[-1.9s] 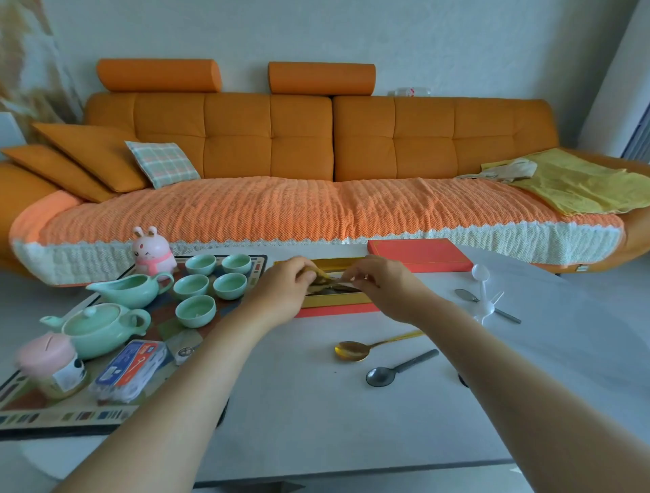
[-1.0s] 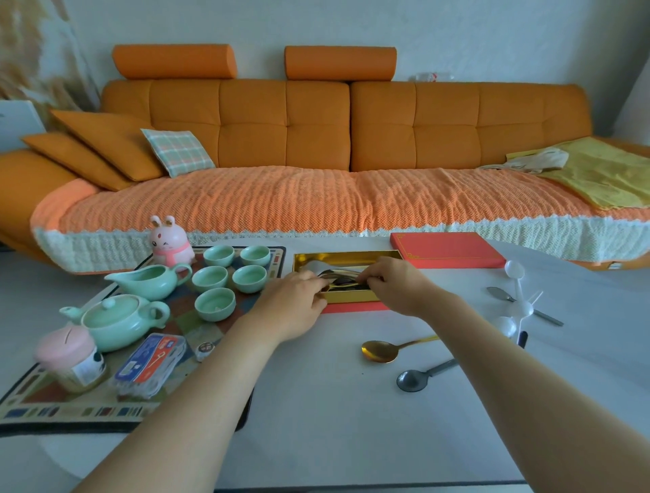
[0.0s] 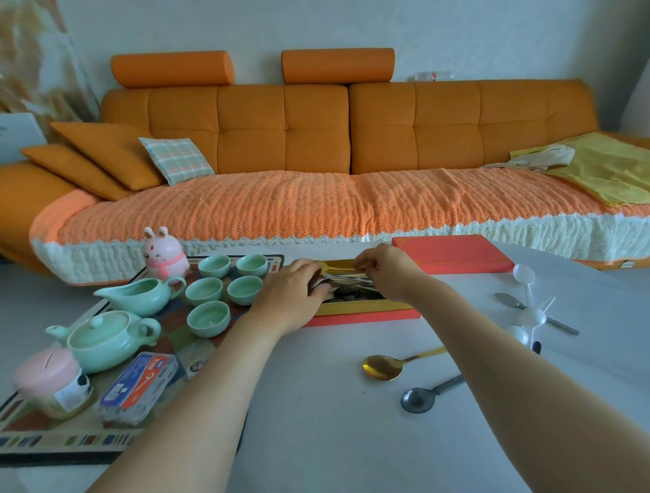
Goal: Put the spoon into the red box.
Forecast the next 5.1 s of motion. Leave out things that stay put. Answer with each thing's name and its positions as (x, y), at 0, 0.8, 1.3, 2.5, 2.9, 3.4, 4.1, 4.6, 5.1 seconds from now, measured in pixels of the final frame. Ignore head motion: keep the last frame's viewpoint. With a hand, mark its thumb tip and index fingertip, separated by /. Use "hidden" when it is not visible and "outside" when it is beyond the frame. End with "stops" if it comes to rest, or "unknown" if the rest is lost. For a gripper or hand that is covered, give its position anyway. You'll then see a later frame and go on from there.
large gold spoon: (403, 361) (403, 361) (403, 361) (334, 264) (335, 267) (339, 276) hidden hidden hidden
dark steel spoon: (436, 390) (436, 390) (436, 390) (436, 390) (436, 390) (436, 390) (436, 390) (423, 375) (361, 281)
left hand: (328, 279)/(322, 259) (337, 285)/(324, 258) (401, 363)/(382, 335) (311, 256)/(305, 245) (329, 275)/(321, 258) (337, 283)/(323, 260) (418, 349)/(401, 339) (405, 390)/(410, 368) (334, 275)/(341, 273)
right hand: (374, 264)/(356, 268) (360, 276)/(347, 270) (399, 349)/(389, 348) (366, 265)/(355, 261) (365, 262)/(353, 265) (362, 271)/(361, 283) (422, 348)/(404, 361) (416, 372)/(415, 376) (385, 279)/(369, 279)

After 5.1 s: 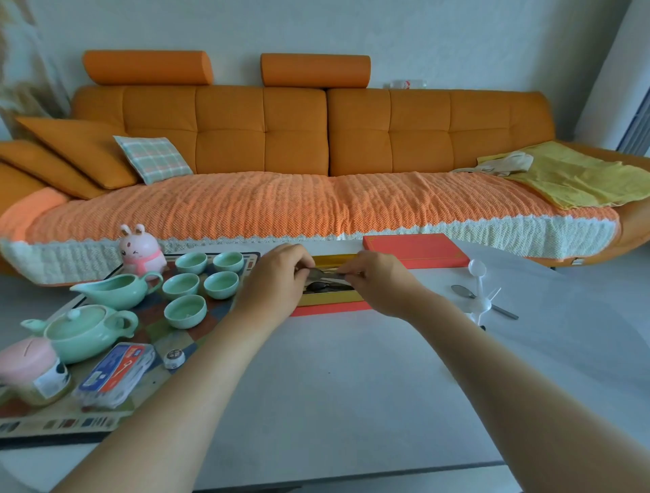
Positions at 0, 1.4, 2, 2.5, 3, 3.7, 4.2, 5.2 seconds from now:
white plastic spoon: hidden hidden (395, 310) (342, 283) (311, 285) (299, 290) stops
black spoon: (473, 353) (473, 353) (473, 353) (473, 353) (473, 353) (473, 353) (484, 371) (338, 271)
white plastic spork: (476, 313) (476, 313) (476, 313) (476, 313) (476, 313) (476, 313) (460, 346) (362, 319)
left hand: (304, 268)/(310, 266) (411, 315)/(414, 300) (398, 316)/(395, 305) (316, 271)/(319, 258) (300, 288)/(300, 280) (367, 304)/(364, 286) (466, 360)/(457, 347) (318, 267)/(325, 258)
right hand: (350, 272)/(336, 272) (469, 314)/(430, 304) (400, 330)/(394, 308) (371, 278)/(353, 281) (344, 275)/(322, 278) (416, 291)/(378, 297) (481, 356)/(449, 345) (360, 274)/(336, 267)

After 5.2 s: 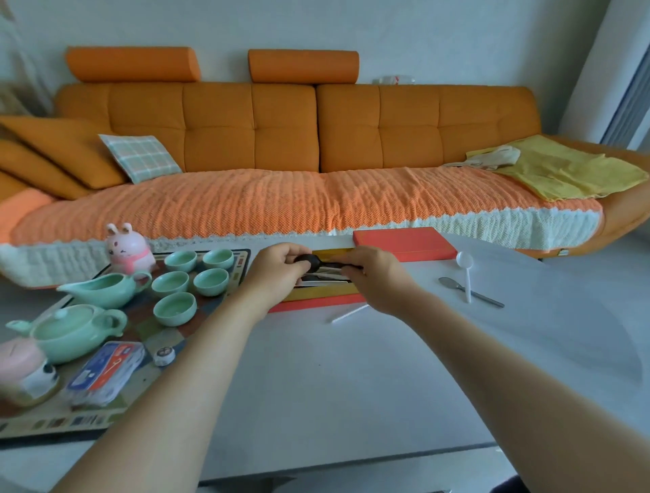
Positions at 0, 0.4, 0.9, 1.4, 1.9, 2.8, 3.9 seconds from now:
black spoon: (325, 264) (315, 277) (325, 278) stops
white plastic spork: (352, 312) (352, 312) (352, 312) (367, 306) (361, 283) (312, 243) (302, 283)
left hand: (306, 261)/(313, 253) (299, 275)/(308, 264) (321, 282)/(322, 269) (350, 316)/(357, 312) (332, 284)/(338, 283) (265, 244)/(256, 218) (395, 292)/(399, 271)
right hand: (348, 267)/(324, 261) (346, 271)/(324, 276) (353, 272)/(334, 275) (379, 298)/(359, 293) (373, 279)/(378, 241) (329, 250)/(320, 244) (438, 277)/(433, 263)

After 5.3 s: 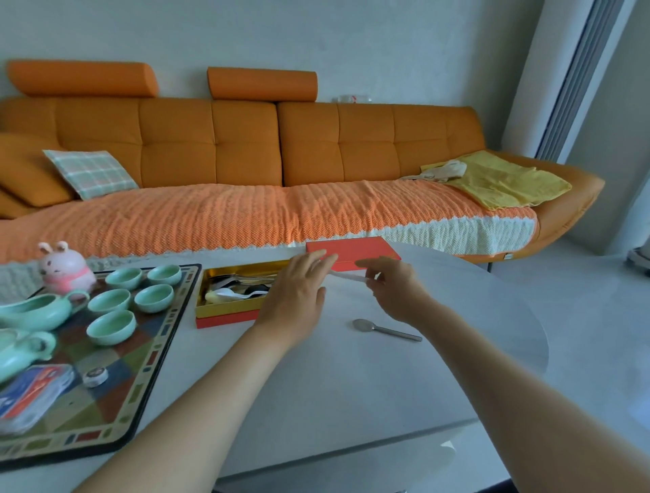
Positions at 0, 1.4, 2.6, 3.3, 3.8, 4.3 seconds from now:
white measuring scoop: (348, 276) (278, 285) (243, 289) stops
small silver spoon: (386, 330) hidden (291, 311) (230, 278) (241, 279) hidden
left hand: (320, 286)/(333, 256) (269, 295)/(270, 269) (305, 319)/(311, 318) (241, 289)/(243, 274) (252, 292)/(246, 264) (323, 257)/(318, 238)
right hand: (372, 278)/(355, 267) (313, 277)/(296, 277) (306, 318)/(298, 312) (277, 278)/(263, 285) (284, 280)/(273, 278) (350, 267)/(349, 249)

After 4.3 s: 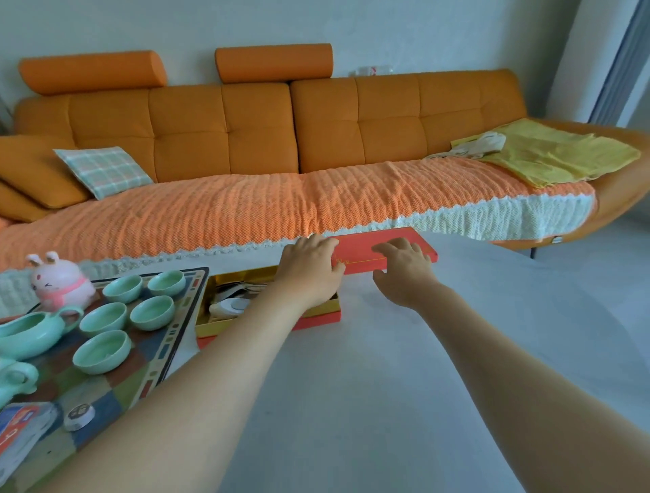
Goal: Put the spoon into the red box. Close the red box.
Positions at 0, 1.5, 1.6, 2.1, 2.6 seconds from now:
red box lid: (380, 249) (259, 284) (264, 288) (267, 291) (269, 291)
left hand: (343, 259)/(336, 236) (223, 310)/(207, 280) (227, 316)/(210, 282) (237, 283)/(230, 261) (242, 284)/(237, 265)
right hand: (377, 268)/(374, 246) (322, 294)/(313, 278) (326, 293)/(317, 282) (298, 281)/(305, 254) (290, 279)/(301, 257)

